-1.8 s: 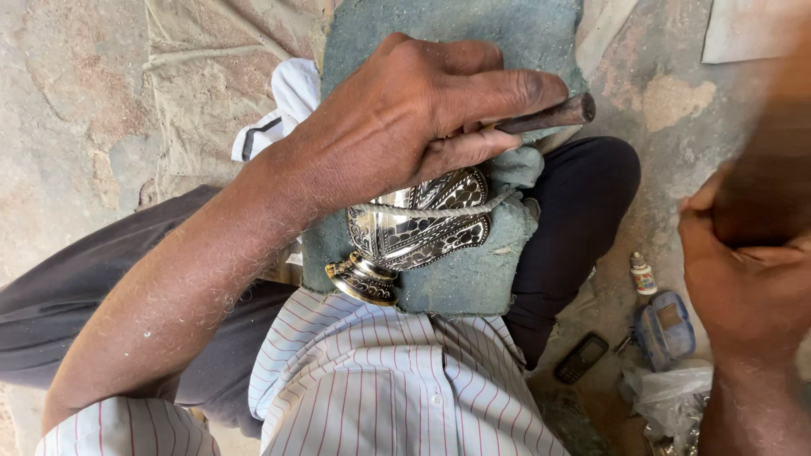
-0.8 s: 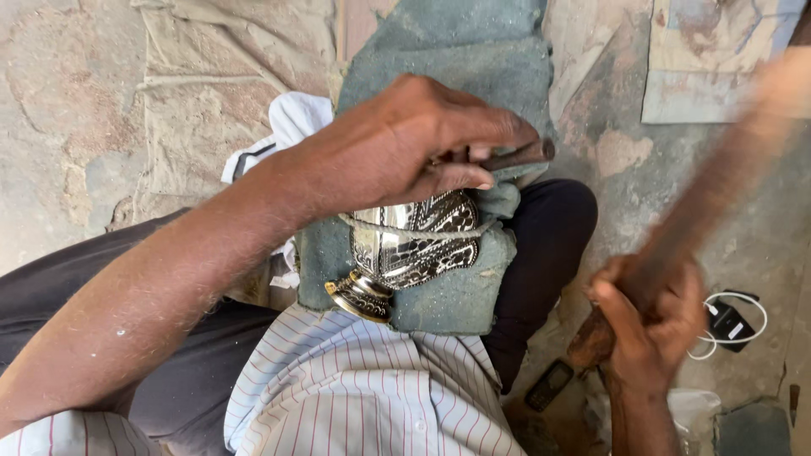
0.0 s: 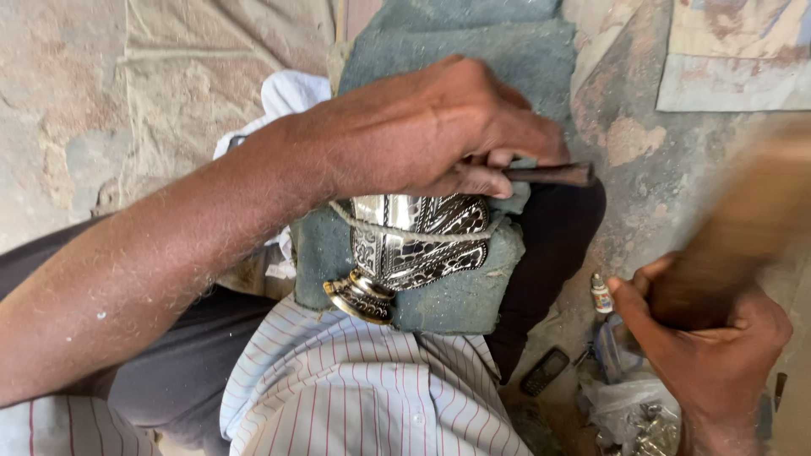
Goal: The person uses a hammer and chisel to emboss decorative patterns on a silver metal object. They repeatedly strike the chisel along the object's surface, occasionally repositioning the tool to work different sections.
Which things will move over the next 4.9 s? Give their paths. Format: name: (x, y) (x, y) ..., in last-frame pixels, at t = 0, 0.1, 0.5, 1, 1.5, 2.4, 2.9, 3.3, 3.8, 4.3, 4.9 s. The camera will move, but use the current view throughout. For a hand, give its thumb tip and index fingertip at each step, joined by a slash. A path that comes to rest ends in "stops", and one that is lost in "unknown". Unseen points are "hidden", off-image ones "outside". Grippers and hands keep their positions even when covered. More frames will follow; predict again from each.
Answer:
dark steel chisel: (526, 174) (527, 172) (534, 152) (524, 126) (512, 102) (514, 91) (523, 115) (502, 13) (466, 96) (500, 123) (568, 176)
wooden stick mallet: (729, 241) (644, 238) (736, 280) (721, 204) (707, 183) (702, 224) (675, 262) (635, 231) (793, 163) outside (740, 227)
left hand: (506, 202)/(558, 155) (506, 199)/(557, 152) (514, 184)/(570, 130) (508, 161)/(560, 100) (492, 136)/(550, 78) (493, 130)/(542, 60) (501, 141)/(542, 101) (494, 55)/(497, 1) (486, 131)/(444, 117) (512, 160)/(484, 135) (559, 208)/(594, 150)
right hand: (621, 286)/(642, 278) (615, 288)/(642, 274) (627, 268)/(651, 262) (613, 244)/(644, 231) (618, 228)/(641, 228) (628, 213)/(664, 201) (605, 227)/(639, 230) (568, 244)/(586, 229) (692, 191)/(721, 158) (741, 133)/(775, 98) (649, 240)/(673, 235)

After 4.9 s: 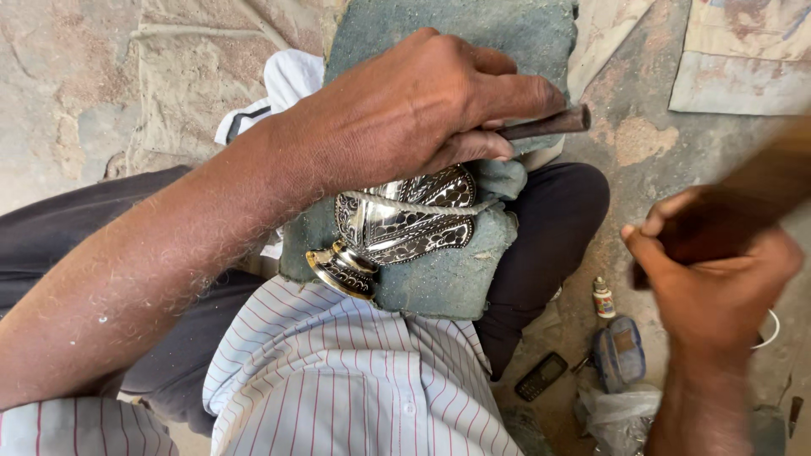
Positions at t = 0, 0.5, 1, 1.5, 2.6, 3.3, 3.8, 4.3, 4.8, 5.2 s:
dark steel chisel: (526, 128) (536, 152) outside (234, 213) (469, 49) (474, 64) (458, 50) (437, 32) (428, 29) (436, 33)
wooden stick mallet: (741, 203) (633, 192) (665, 256) (619, 229) (680, 210) (704, 157) (735, 161) outside (644, 167) (767, 157)
left hand: (515, 167)/(557, 98) (515, 174)/(560, 131) outside (254, 219)/(240, 219) (472, 91)/(469, 46) (463, 103)/(506, 19) (449, 89)/outside (422, 80)/outside (410, 68)/outside (415, 71)/(471, 6)
right hand: (637, 221)/(662, 213) (590, 236)/(613, 226) (594, 240)/(621, 233) (572, 213)/(595, 208) (602, 256)/(646, 219) (648, 258)/(719, 227) (669, 247)/(730, 251) (636, 248)/(705, 225) (606, 225)/(644, 217) (591, 213)/(626, 200)

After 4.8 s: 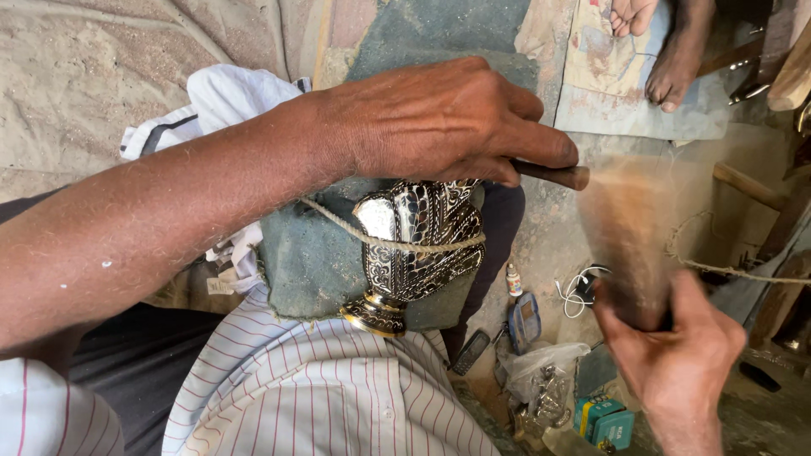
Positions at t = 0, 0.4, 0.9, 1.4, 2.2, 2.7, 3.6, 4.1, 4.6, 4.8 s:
dark steel chisel: (532, 170) (530, 168) (529, 167) (530, 173) (567, 186) (601, 177) (579, 221) (577, 221) (517, 95) (525, 171)
wooden stick mallet: (631, 247) (715, 261) (722, 306) (654, 248) (701, 314) (633, 254) (667, 327) (676, 361) (524, 260) (529, 249)
left hand: (511, 193)/(571, 159) (510, 192)/(562, 157) (508, 187)/(573, 157) (511, 188)/(567, 158) (545, 206)/(600, 181) (575, 205)/(632, 179) (553, 225)/(618, 223) (575, 216)/(585, 213) (524, 146)/(505, 127) (527, 197)/(528, 174)
right hand: (606, 284)/(634, 282) (604, 280)/(629, 273) (603, 283)/(641, 285) (596, 287)/(615, 291) (605, 278)/(633, 281) (562, 279)/(579, 274) (563, 304)/(592, 302) (586, 299)/(609, 307) (494, 271)/(503, 264) (498, 255)/(507, 248)

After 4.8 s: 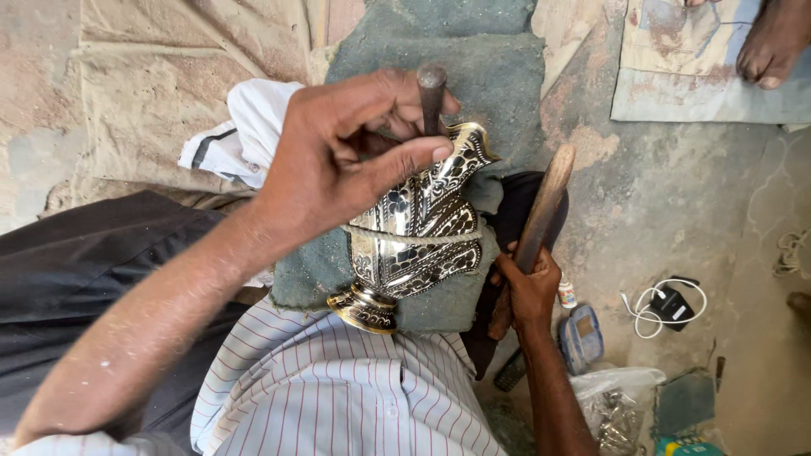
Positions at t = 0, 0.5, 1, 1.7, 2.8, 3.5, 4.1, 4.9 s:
dark steel chisel: (432, 111) hidden hidden outside hidden hidden outside outside
wooden stick mallet: (532, 238) (570, 256) (591, 239) (604, 237) (617, 203) (789, 188) outside outside
right hand: (494, 244)/(506, 237) (534, 259)/(545, 254) (552, 240)/(569, 235) (561, 253)/(574, 242) (555, 223)/(570, 207) (699, 261)/(725, 211) outside outside

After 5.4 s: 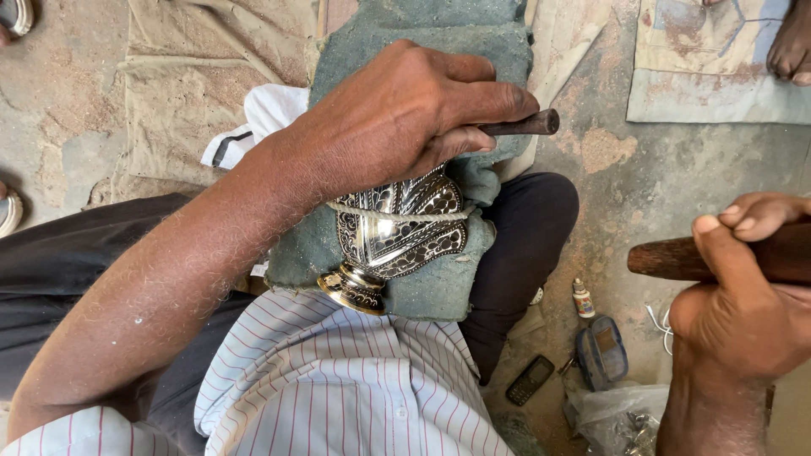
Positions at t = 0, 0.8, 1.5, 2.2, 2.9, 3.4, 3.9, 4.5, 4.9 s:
dark steel chisel: (503, 127) (371, 84) (419, 102) (441, 116) (439, 112) (443, 105) (448, 107) (447, 107) (453, 103)
wooden stick mallet: (748, 256) (547, 246) (787, 215) (610, 111) (600, 104) (749, 109) (615, 120) (624, 128) (613, 117)
left hand: (500, 157)/(529, 104) (399, 117)/(385, 70) (450, 126)/(415, 111) (456, 134)/(439, 103) (453, 134)/(445, 81) (451, 141)/(444, 85) (453, 138)/(449, 83) (450, 136)/(460, 80) (451, 133)/(461, 77)
right hand: (696, 224)/(765, 200) (515, 273)/(528, 250) (682, 234)/(725, 203) (746, 197)/(745, 150) (701, 212)/(700, 183) (758, 186)/(755, 166) (753, 184)/(757, 169) (756, 191)/(740, 168) (682, 177)/(694, 152)

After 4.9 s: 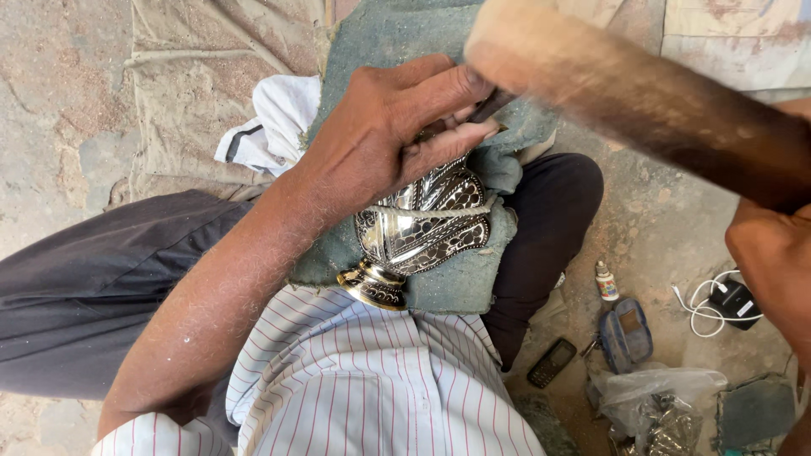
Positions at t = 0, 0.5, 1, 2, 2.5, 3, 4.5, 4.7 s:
dark steel chisel: (485, 109) (525, 114) (537, 121) (469, 31) (534, 112) (537, 125) (541, 113) (537, 110)
wooden stick mallet: (646, 108) (780, 201) (792, 151) (585, 241) (776, 255) (697, 226) (786, 268) (688, 226)
left hand: (482, 138)/(494, 84) (518, 144)/(535, 88) (530, 156)/(555, 94) (482, 80)/(475, 47) (518, 148)/(576, 80) (505, 150)/(582, 101) (513, 120)/(586, 95) (506, 120)/(579, 98)
right hand: (720, 170)/(733, 143) (732, 192)/(785, 151) (717, 240)/(735, 217) (556, 263)/(563, 245) (605, 298)/(645, 264) (600, 293)/(638, 268) (611, 262)/(631, 253) (583, 266)/(609, 253)

